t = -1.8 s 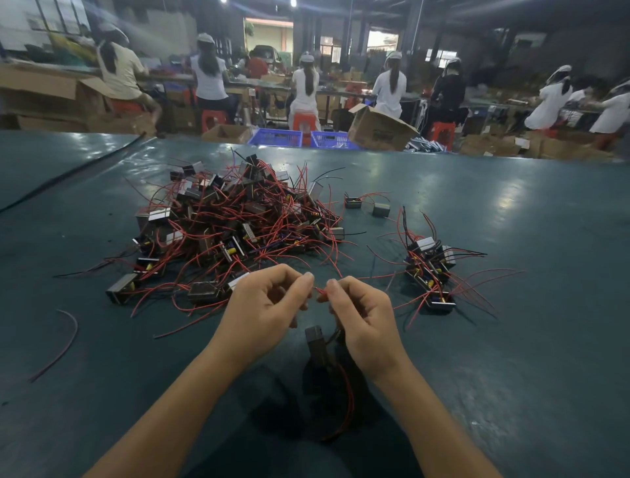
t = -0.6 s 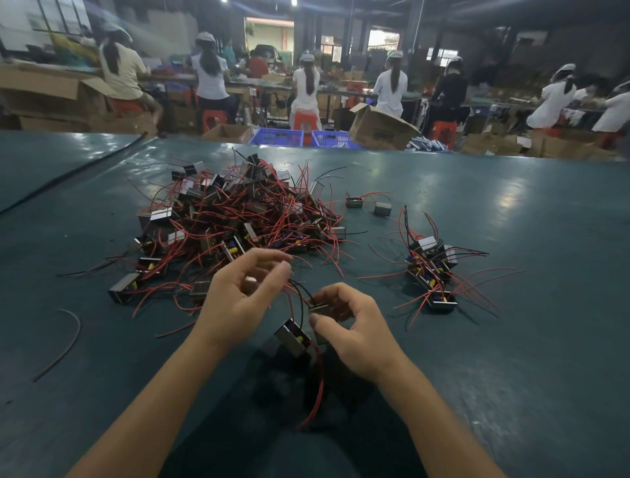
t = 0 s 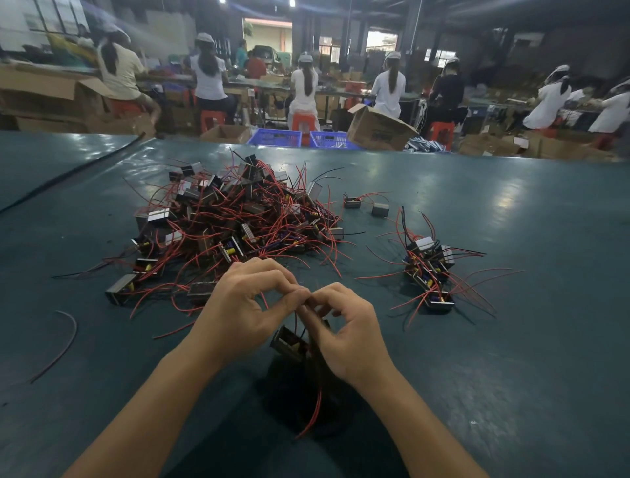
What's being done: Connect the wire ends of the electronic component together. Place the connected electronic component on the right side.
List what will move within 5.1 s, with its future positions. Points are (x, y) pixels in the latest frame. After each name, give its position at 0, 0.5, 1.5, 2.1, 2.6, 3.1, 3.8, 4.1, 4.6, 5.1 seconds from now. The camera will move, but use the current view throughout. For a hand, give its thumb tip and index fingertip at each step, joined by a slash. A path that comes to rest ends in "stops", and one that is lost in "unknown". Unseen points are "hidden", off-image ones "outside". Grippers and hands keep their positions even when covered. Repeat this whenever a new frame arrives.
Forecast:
joined pair of black components with red wires: (290, 344) (295, 340) (297, 340) (314, 324) (402, 269) (394, 258) (393, 252) stops
black and silver component with red wires: (237, 282) (237, 282) (237, 282) (237, 282) (237, 282) (240, 285) (283, 286) (301, 326) (300, 311) (299, 309)
black and silver component with red wires: (201, 292) (201, 292) (201, 292) (201, 292) (201, 292) (201, 292) (201, 292) (201, 292) (214, 291) (241, 277)
grey-topped component with red wires: (121, 289) (121, 289) (121, 289) (121, 289) (121, 289) (121, 289) (121, 289) (121, 289) (121, 289) (152, 308)
left hand: (308, 294)/(300, 303) (305, 284)/(289, 304) (299, 286)/(293, 283) (305, 288)/(294, 251) (282, 289)/(287, 294) (246, 294)/(238, 271) (284, 281)/(286, 280) (298, 318)/(297, 323) (224, 293)/(219, 274) (276, 268)/(260, 255)
right hand: (297, 307)/(298, 305) (300, 302)/(302, 299) (307, 300)/(307, 295) (322, 284)/(326, 293) (426, 243)/(424, 253) (401, 260)/(425, 233) (324, 282)/(322, 275) (301, 298)/(307, 320) (317, 298)/(310, 305) (314, 297)/(312, 290)

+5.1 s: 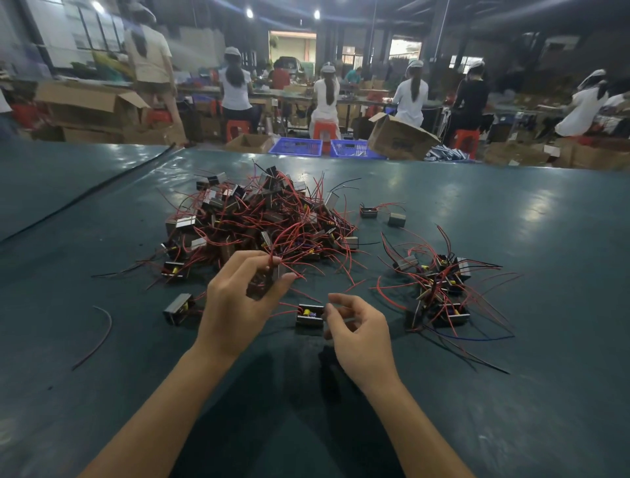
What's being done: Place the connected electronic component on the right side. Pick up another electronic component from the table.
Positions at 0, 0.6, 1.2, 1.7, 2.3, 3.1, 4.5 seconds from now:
black and silver component with red wires: (310, 315) (309, 318) (308, 320) (281, 325) (284, 324) hidden (282, 343)
black and silver component with red wires: (258, 284) (331, 311) (376, 310) (363, 344) (363, 344) hidden hidden
left hand: (291, 275)/(277, 263) (310, 315)/(311, 286) (310, 330)/(308, 279) (278, 315)/(276, 313) (311, 317)/(313, 312) (314, 301)/(315, 304) (320, 301)/(325, 296)
right hand: (326, 305)/(324, 298) (331, 289)/(335, 294) (393, 282)/(383, 273) (360, 299)/(354, 309) (359, 298)/(355, 300) (346, 302)/(341, 296) (334, 298)/(331, 301)

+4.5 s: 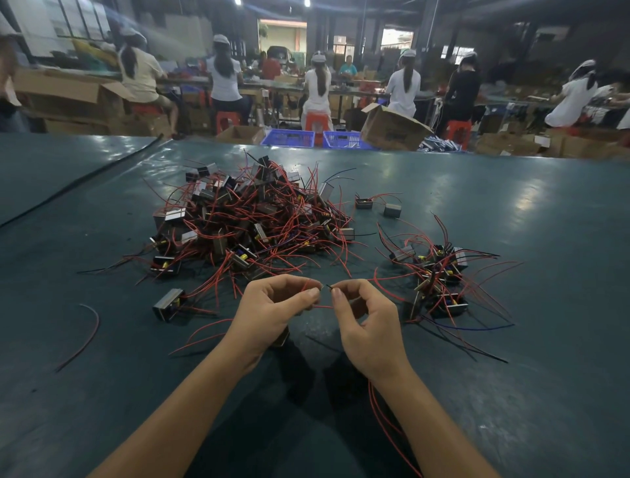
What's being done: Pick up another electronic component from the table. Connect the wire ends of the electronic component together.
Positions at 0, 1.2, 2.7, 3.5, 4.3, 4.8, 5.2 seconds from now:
black and silver component with red wires: (280, 337) (293, 339) (287, 341) (287, 343) (275, 341) (289, 351) (295, 358)
left hand: (317, 293)/(322, 287) (321, 284)/(323, 285) (308, 277)/(312, 283) (309, 280)/(307, 287) (303, 277)/(302, 291) (309, 288)/(309, 282) (305, 290)/(300, 287)
right hand: (331, 290)/(329, 293) (317, 299)/(320, 293) (308, 290)/(303, 290) (301, 294)/(299, 289) (304, 299)/(302, 284) (308, 294)/(302, 287) (308, 297)/(303, 295)

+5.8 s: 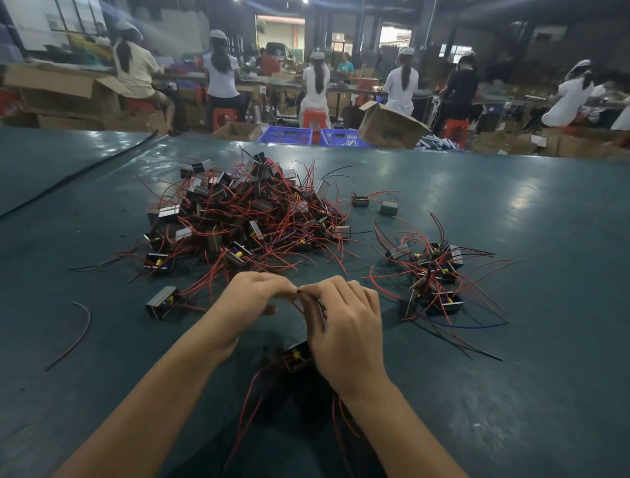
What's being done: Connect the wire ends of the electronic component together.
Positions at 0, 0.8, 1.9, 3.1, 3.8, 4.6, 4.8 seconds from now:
left hand: (293, 285)/(300, 295) (307, 287)/(303, 274) (299, 302)/(310, 288) (306, 295)/(304, 285) (300, 286)/(300, 297) (298, 285)/(297, 293) (300, 287)/(296, 298)

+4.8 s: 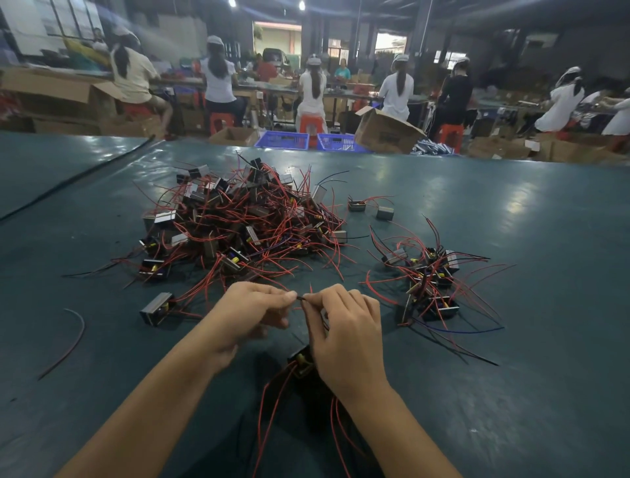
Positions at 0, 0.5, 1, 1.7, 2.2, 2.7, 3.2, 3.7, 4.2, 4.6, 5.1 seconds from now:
black and silver component with red wires: (302, 363) (306, 359) (306, 360) (305, 356) (303, 359) (303, 355) (297, 353) stops
left hand: (298, 293)/(293, 304) (304, 300)/(302, 296) (305, 303)/(299, 294) (309, 294)/(309, 301) (301, 290)/(298, 299) (305, 289)/(307, 301) (291, 277)/(288, 290) (286, 274)/(289, 285) (300, 290)/(304, 289) (305, 292)/(291, 294) (313, 296)/(313, 298)
right hand: (307, 300)/(308, 307) (311, 296)/(306, 303) (309, 296)/(304, 306) (312, 300)/(311, 299) (306, 301)/(306, 304) (310, 299)/(311, 300) (331, 294)/(327, 295) (316, 317)/(306, 306) (325, 301)/(322, 287) (334, 291)/(327, 290) (317, 295)/(314, 296)

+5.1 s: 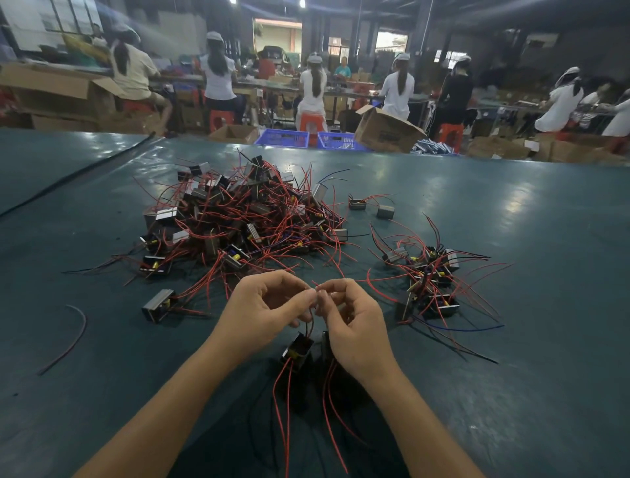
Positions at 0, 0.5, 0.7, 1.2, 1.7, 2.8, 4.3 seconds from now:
left hand: (315, 293)/(314, 295) (312, 291)/(313, 286) (315, 290)/(314, 285) (306, 281)/(309, 286) (302, 281)/(301, 297) (309, 277)/(303, 292) (303, 295)/(310, 283)
right hand: (318, 293)/(315, 293) (315, 294)/(311, 296) (316, 294)/(312, 297) (315, 294)/(311, 298) (300, 301)/(302, 296) (300, 298)/(307, 297) (301, 300)/(303, 305)

